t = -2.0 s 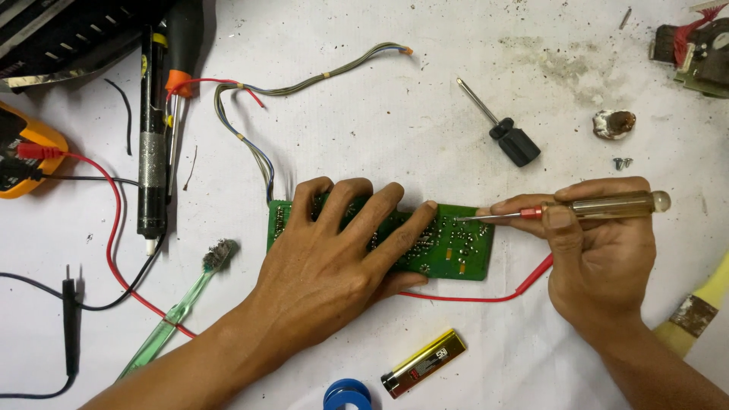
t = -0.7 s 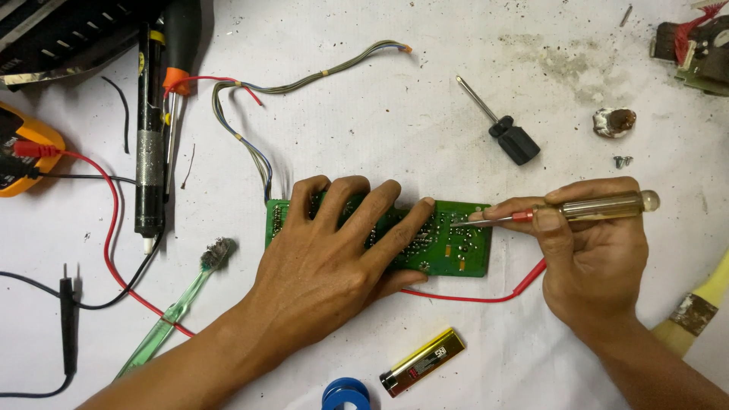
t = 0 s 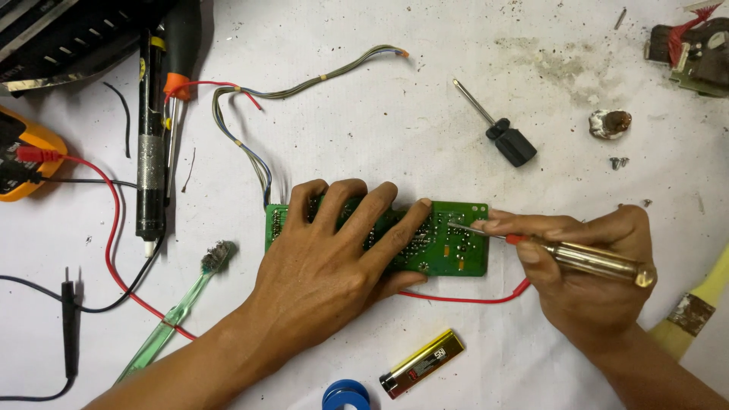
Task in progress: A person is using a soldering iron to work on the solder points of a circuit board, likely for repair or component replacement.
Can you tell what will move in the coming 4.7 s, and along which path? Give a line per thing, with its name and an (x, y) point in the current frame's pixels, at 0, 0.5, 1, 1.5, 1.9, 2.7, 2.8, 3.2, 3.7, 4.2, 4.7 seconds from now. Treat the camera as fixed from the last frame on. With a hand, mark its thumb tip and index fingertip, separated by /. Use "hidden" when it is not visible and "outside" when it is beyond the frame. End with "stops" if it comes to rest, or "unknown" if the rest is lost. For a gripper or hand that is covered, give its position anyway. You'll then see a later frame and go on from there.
clear-handled tester screwdriver with red collar: (552, 251) (536, 287) (522, 296) (519, 293) (522, 296) (538, 264) (537, 261) (537, 255) (539, 252) (539, 261) (536, 272)
right hand: (521, 242)/(520, 245) (499, 274)/(509, 289) (487, 279)/(484, 260) (485, 273)/(509, 296) (487, 280)/(490, 272) (508, 258)/(526, 256) (508, 252)/(525, 257) (509, 250)/(543, 245) (510, 244)/(545, 241) (511, 255)/(535, 249) (508, 269)/(516, 257)

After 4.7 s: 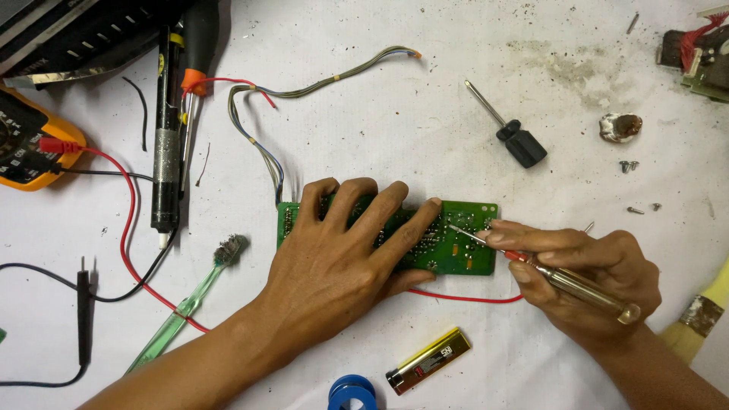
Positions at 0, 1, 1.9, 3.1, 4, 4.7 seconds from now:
right hand: (515, 268)/(524, 255) (507, 277)/(525, 264) (512, 269)/(529, 257) (505, 273)/(530, 258) (511, 250)/(524, 245) (518, 257)/(535, 252)

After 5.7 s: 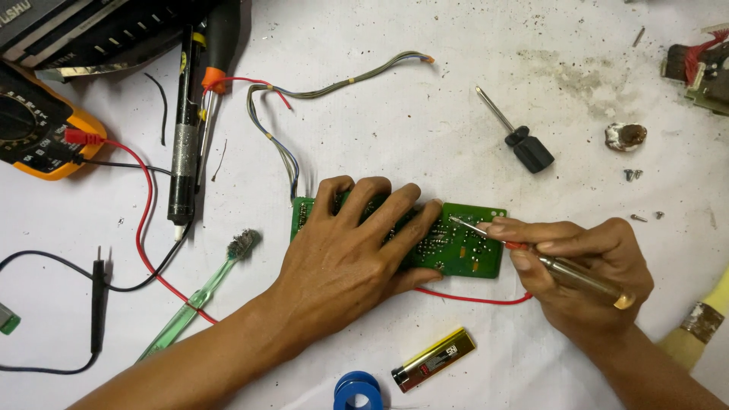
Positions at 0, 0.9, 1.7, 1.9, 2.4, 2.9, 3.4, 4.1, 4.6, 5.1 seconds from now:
clear-handled tester screwdriver with red collar: (541, 260) (520, 274) (523, 270) (526, 273) (536, 272) (537, 268) (536, 266) (532, 274) stops
right hand: (514, 251)/(531, 248) (483, 280)/(514, 258) (495, 275)/(514, 260) (497, 274)/(514, 262) (509, 259)/(530, 259) (509, 254)/(537, 255) (508, 262)/(528, 257) (502, 272)/(524, 261) stops

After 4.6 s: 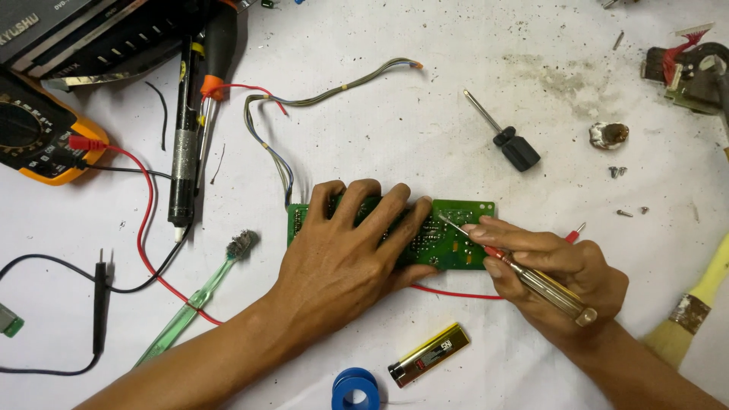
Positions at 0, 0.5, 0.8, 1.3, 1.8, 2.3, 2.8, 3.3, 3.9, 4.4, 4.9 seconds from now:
clear-handled tester screwdriver with red collar: (516, 268) (517, 266) (519, 265) (520, 267) (526, 266) (524, 264) (525, 260) (528, 265) (536, 264) (530, 272) (527, 275)
left hand: (440, 265)/(423, 200) (440, 264)/(423, 200) (441, 264)/(423, 200) (441, 264)/(423, 200) (441, 264)/(424, 201) (441, 263)/(424, 201) (440, 263)/(423, 201) (439, 265)/(421, 200) (435, 273)/(423, 206) (402, 271)/(407, 182) (403, 267)/(407, 188)
right hand: (490, 270)/(507, 255) (495, 268)/(509, 257) (493, 261)/(512, 251) (493, 262)/(509, 255) (494, 255)/(510, 247) (495, 257)/(519, 252) (497, 254)/(527, 251) (500, 256)/(520, 249) (504, 267)/(524, 250) (500, 274)/(522, 262) (492, 275)/(513, 266)

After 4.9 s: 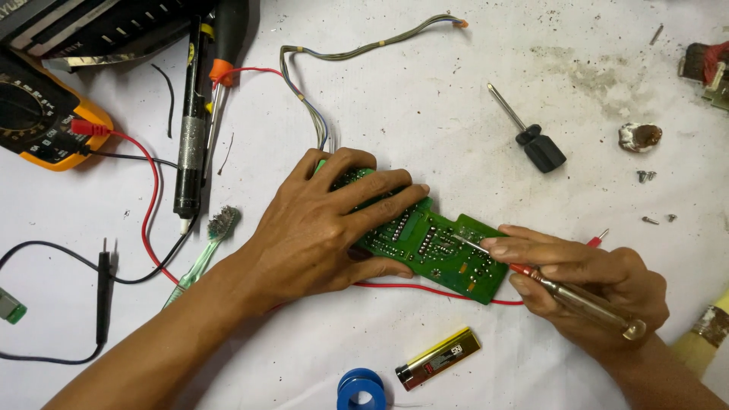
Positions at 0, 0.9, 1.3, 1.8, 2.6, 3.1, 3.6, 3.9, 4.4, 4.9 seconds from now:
green circuit board with attached wires: (406, 231) (409, 235) (408, 235) (410, 236) (413, 241) (410, 244) (414, 247) stops
clear-handled tester screwdriver with red collar: (548, 284) (546, 285) (539, 279) (550, 285) (551, 271) (557, 290) (542, 290) (556, 269) (564, 259) (557, 267)
left hand: (418, 270)/(426, 187) (424, 276)/(429, 192) (424, 275)/(428, 193) (425, 275)/(429, 193) (434, 279)/(426, 199) (440, 273)/(411, 201) (439, 285)/(425, 207) stops
right hand: (509, 281)/(535, 273) (511, 272)/(539, 270) (505, 280)/(533, 271) (515, 277)/(547, 272) (527, 271)/(543, 259) (509, 291)/(524, 275) (503, 286)/(509, 273) (520, 260)/(536, 250) (518, 249)/(537, 250) (509, 258)/(527, 254)

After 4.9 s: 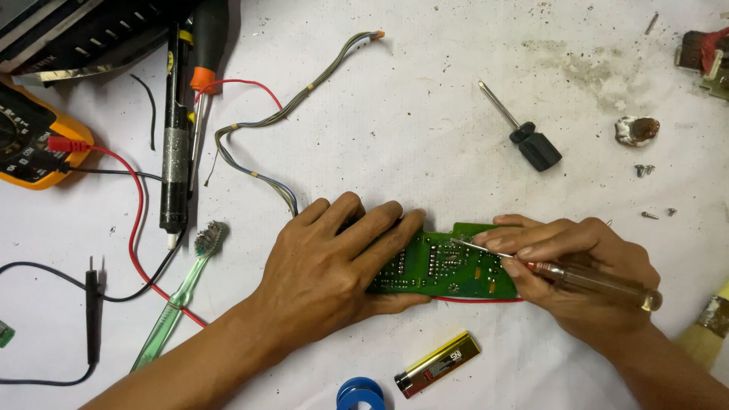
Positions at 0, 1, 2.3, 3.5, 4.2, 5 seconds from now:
green circuit board with attached wires: (408, 262) (410, 263) (414, 228) stops
clear-handled tester screwdriver with red collar: (555, 271) (558, 264) (534, 264) (509, 273) (528, 284) (523, 279)
left hand: (437, 289)/(421, 216) (440, 288)/(421, 214) (444, 253)/(418, 176) stops
right hand: (506, 263)/(524, 259) (508, 255)/(525, 257) (478, 245)/(518, 243) (453, 261)/(495, 256) (471, 261)/(513, 262) (465, 262)/(508, 258)

